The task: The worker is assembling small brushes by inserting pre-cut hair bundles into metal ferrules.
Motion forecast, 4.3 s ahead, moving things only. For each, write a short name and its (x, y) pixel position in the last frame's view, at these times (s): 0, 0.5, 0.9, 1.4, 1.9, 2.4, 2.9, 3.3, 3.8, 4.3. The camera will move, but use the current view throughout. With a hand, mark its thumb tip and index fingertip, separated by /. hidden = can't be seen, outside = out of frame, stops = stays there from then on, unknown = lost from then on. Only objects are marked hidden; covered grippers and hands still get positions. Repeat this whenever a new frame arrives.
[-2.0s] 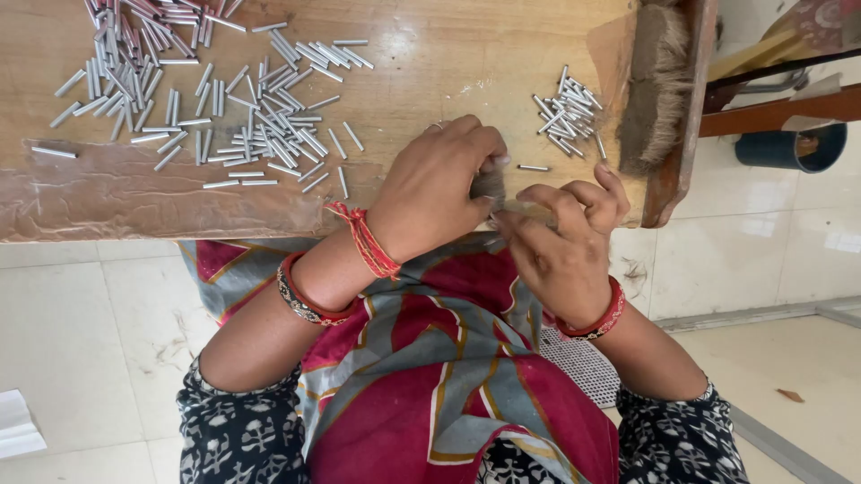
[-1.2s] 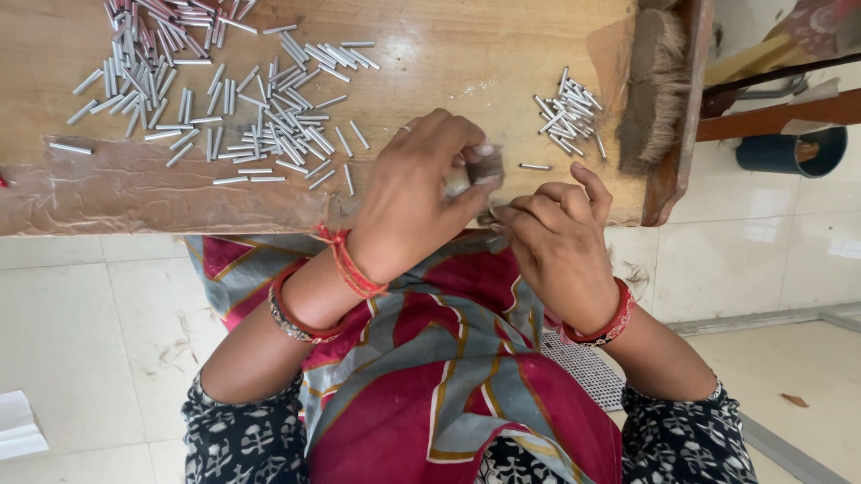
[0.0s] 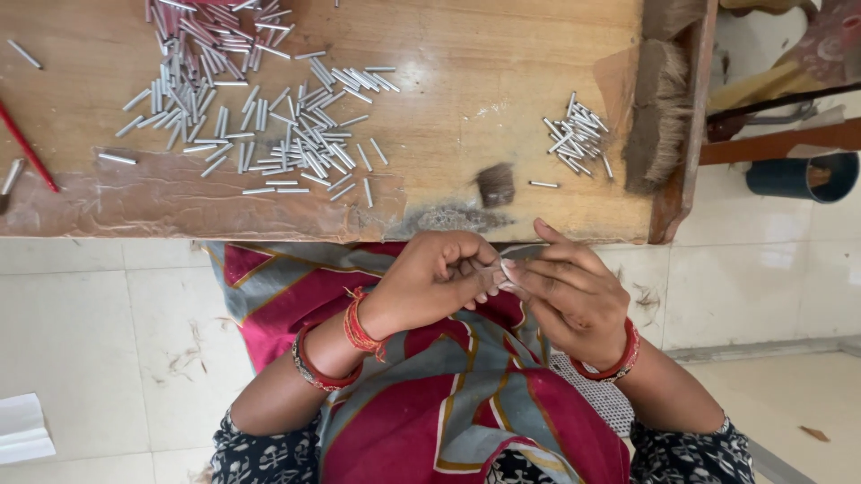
dark brown hair bundle: (495, 184) (495, 184) (495, 184) (495, 184) (495, 184) (495, 184) (495, 184) (495, 184) (498, 210) (496, 206)
silver metal ferrule: hidden hidden (495, 251) (510, 281) (508, 276) (505, 267) (509, 266) (517, 245) (535, 221) (553, 197)
small tuft of brown hair: (517, 253) (504, 265) (513, 262) (521, 282) hidden hidden hidden hidden hidden hidden
left hand: (496, 278)/(500, 275) (363, 153)/(369, 146) (491, 268)/(511, 251) (495, 265)/(492, 254) (491, 264)/(485, 252) (490, 261)/(486, 250) (496, 268)/(488, 254) (503, 246)/(496, 241) (488, 206)/(499, 197) (496, 221)/(497, 193)
right hand: (520, 284)/(510, 268) (527, 276)/(517, 263) (526, 278)/(525, 268) (523, 285)/(526, 274) (512, 275)/(517, 265) (522, 279)/(514, 257) (521, 280)/(516, 258) (529, 254)/(527, 239) (546, 248)/(512, 229) (512, 245)/(511, 240)

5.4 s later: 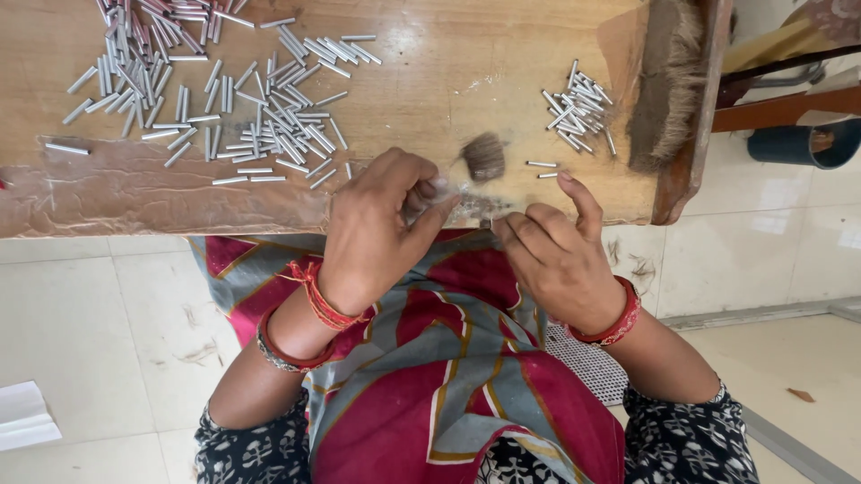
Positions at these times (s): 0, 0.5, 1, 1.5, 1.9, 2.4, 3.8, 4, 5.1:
silver metal ferrule: (331, 98) (331, 98) (331, 98) (402, 149) (463, 192) (499, 263) (498, 250) (499, 248) (543, 160)
small tuft of brown hair: (490, 225) (492, 241) (501, 239) (495, 243) (495, 244) (509, 263) hidden hidden hidden
left hand: (451, 202)/(432, 180) (476, 253)/(474, 245) (488, 256)/(486, 256) (341, 111)/(333, 101) (452, 203)/(464, 174) (484, 248)/(483, 238) (479, 247)/(474, 232) (485, 250)/(477, 232) (475, 169)/(481, 154)
right hand: (510, 243)/(499, 225) (504, 260)/(500, 244) (512, 265)/(500, 246) (522, 249)/(510, 235) (516, 253)/(511, 242) (518, 264)/(519, 255) (507, 270)/(514, 229) (514, 263)/(509, 243) (530, 229)/(504, 210)

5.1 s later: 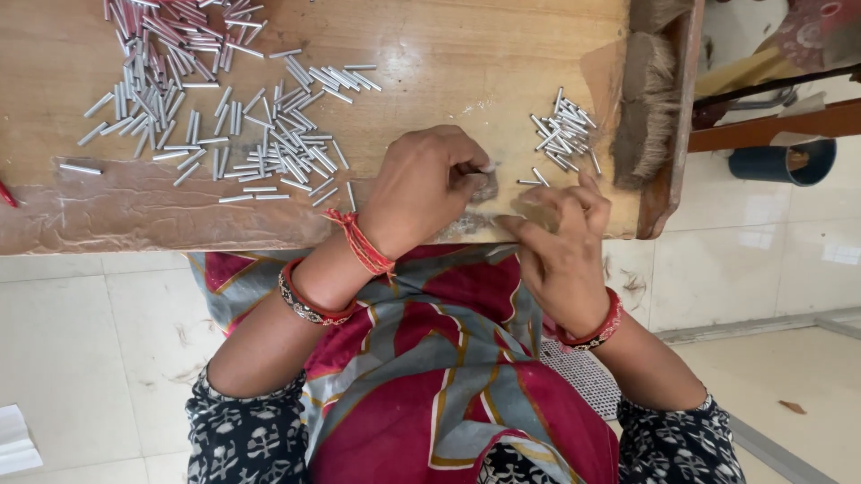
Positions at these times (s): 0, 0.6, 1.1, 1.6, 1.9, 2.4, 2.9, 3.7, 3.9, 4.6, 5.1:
dark brown hair bundle: (482, 184) (484, 194) (490, 187) (471, 170) stops
silver metal ferrule: (285, 54) (285, 54) (285, 54) (285, 54) (285, 54) (285, 54) (285, 54) (463, 193) (494, 262) (501, 268) (493, 253)
small tuft of brown hair: hidden hidden hidden (486, 221) (487, 238) (492, 246) (490, 246) (492, 251) (504, 262) hidden hidden
left hand: (474, 181)/(479, 166) (481, 208)/(486, 179) (487, 204)/(487, 164) (459, 196)/(437, 172) (455, 234)/(442, 218) (470, 261)/(476, 250) (483, 264)/(484, 266) (445, 201)/(457, 176) (479, 251)/(482, 230) (483, 258)/(480, 248) (477, 247)/(472, 236)
right hand: (528, 238)/(502, 220) (502, 236)/(497, 225) (509, 241)/(502, 231) (511, 243)/(494, 225) (497, 247)/(495, 237) (503, 268)/(501, 254) (511, 271)/(495, 256) (520, 262)/(510, 245) (518, 264)/(518, 255) (509, 268)/(513, 260) (515, 261)/(509, 243)

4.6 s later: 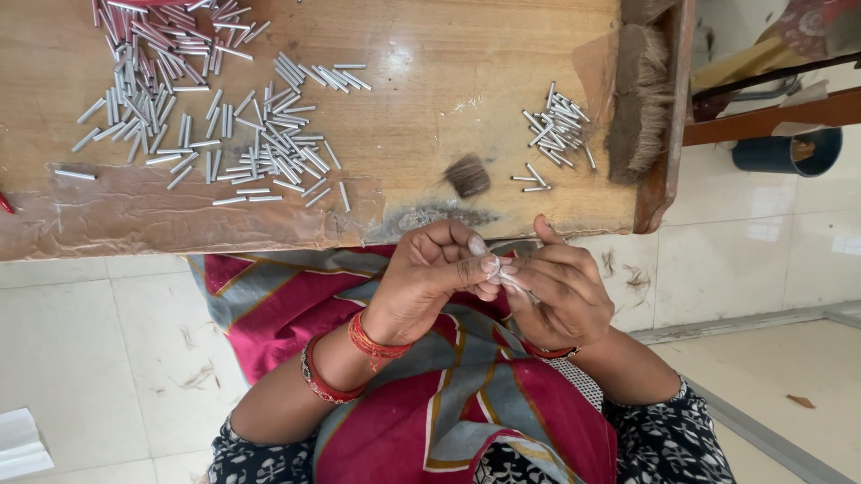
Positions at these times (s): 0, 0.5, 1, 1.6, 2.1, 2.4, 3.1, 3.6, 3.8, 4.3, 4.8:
dark brown hair bundle: (467, 176) (467, 176) (467, 176) (467, 176) (472, 184) (481, 205) (485, 200) (475, 175) (466, 170) stops
small tuft of brown hair: hidden hidden hidden hidden hidden hidden hidden (486, 229) (485, 229) (485, 252) (493, 252)
left hand: (482, 262)/(479, 252) (475, 251)/(470, 240) (477, 259)/(468, 245) (480, 269)/(472, 257) (469, 181)/(460, 161) (468, 196)/(474, 186) (477, 212)/(481, 182) (473, 185)/(471, 158) (453, 198)/(441, 175) (473, 262)/(464, 244) (475, 269)/(480, 265)
right hand: (508, 272)/(512, 264) (513, 265)/(507, 247) (510, 275)/(506, 251) (512, 280)/(503, 260) (543, 219)/(520, 201) (527, 239)/(494, 221) (502, 235)/(497, 229) (505, 245)/(499, 229) (511, 248)/(494, 229) (496, 266)/(495, 253) (501, 276)/(495, 248)

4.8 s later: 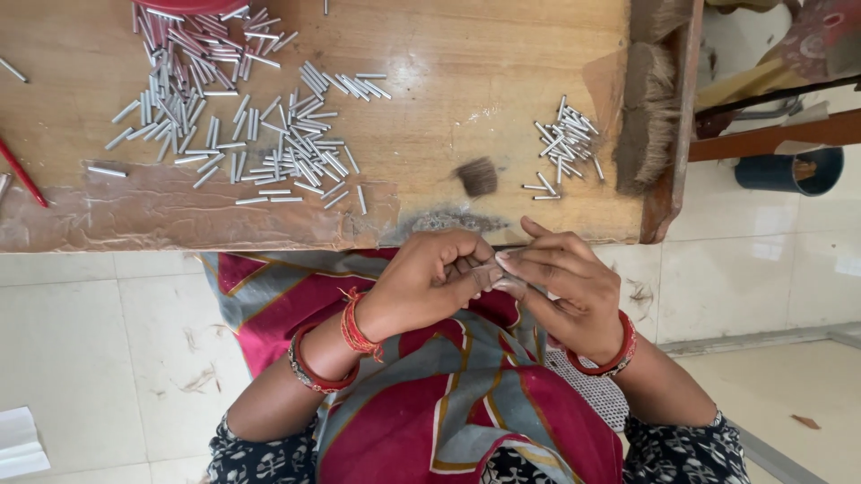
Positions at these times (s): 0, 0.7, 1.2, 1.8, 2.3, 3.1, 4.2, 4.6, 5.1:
dark brown hair bundle: (478, 176) (478, 176) (478, 176) (478, 176) (478, 176) (478, 176) (485, 183) (489, 215) (491, 206)
silver metal ferrule: hidden hidden (475, 244) (503, 284) (502, 280) (505, 265) (552, 191) (551, 176) (551, 176)
small tuft of brown hair: (502, 262) (495, 269) (494, 267) (513, 283) hidden hidden hidden hidden hidden
left hand: (484, 278)/(488, 275) (308, 120)/(309, 122) (473, 256)/(483, 241) (488, 268)/(483, 258) (484, 268)/(480, 258) (484, 262)/(476, 249) (482, 192)/(477, 178) (477, 203)/(486, 197) (487, 215)/(491, 190)
right hand: (508, 286)/(503, 258) (517, 275)/(508, 261) (524, 276)/(513, 268) (519, 288)/(524, 275) (511, 279)/(511, 268) (512, 283)/(519, 248) (564, 207)/(566, 189) (538, 248)/(501, 230) (510, 246)/(506, 239)

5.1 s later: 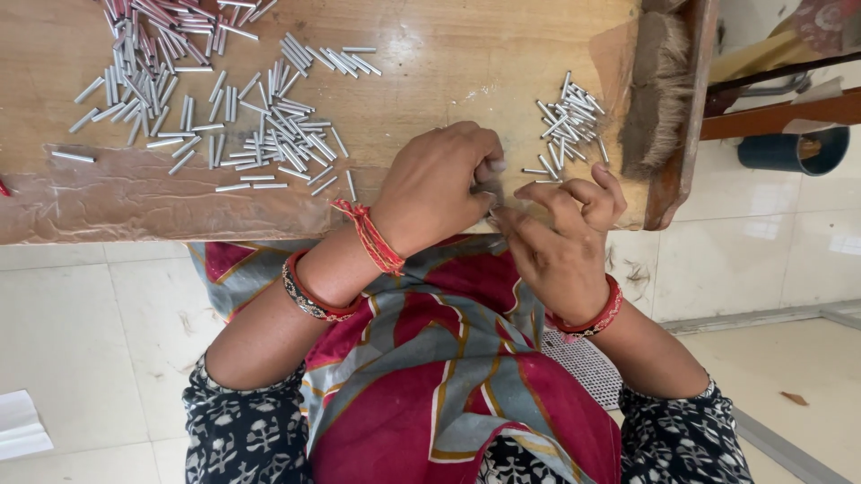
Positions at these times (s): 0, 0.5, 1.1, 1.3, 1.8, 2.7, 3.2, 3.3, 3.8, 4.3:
dark brown hair bundle: (490, 184) (494, 173) (476, 162) stops
silver metal ferrule: (350, 184) (350, 184) (350, 184) (350, 184) (350, 184) (378, 188) (501, 264) (502, 266) (505, 265) (499, 248)
small tuft of brown hair: hidden (493, 222) (491, 230) (488, 240) (502, 252) (487, 256) (512, 264) (512, 268) hidden hidden
left hand: (485, 194)/(489, 167) (485, 186)/(489, 152) (450, 208)/(434, 193) (478, 248)/(464, 227) (493, 257)/(484, 253) (357, 198)/(357, 187) (487, 248)/(485, 237) (487, 248)/(485, 238) (485, 253)/(484, 241) (482, 243)/(475, 230)
right hand: (509, 226)/(505, 219) (512, 237)/(502, 227) (505, 243)/(499, 229) (500, 251)/(500, 238) (509, 270)/(503, 238) (513, 267)/(497, 253) (521, 267)/(524, 259) (522, 270)/(525, 257) (509, 269)/(514, 255) (516, 256)/(514, 236)

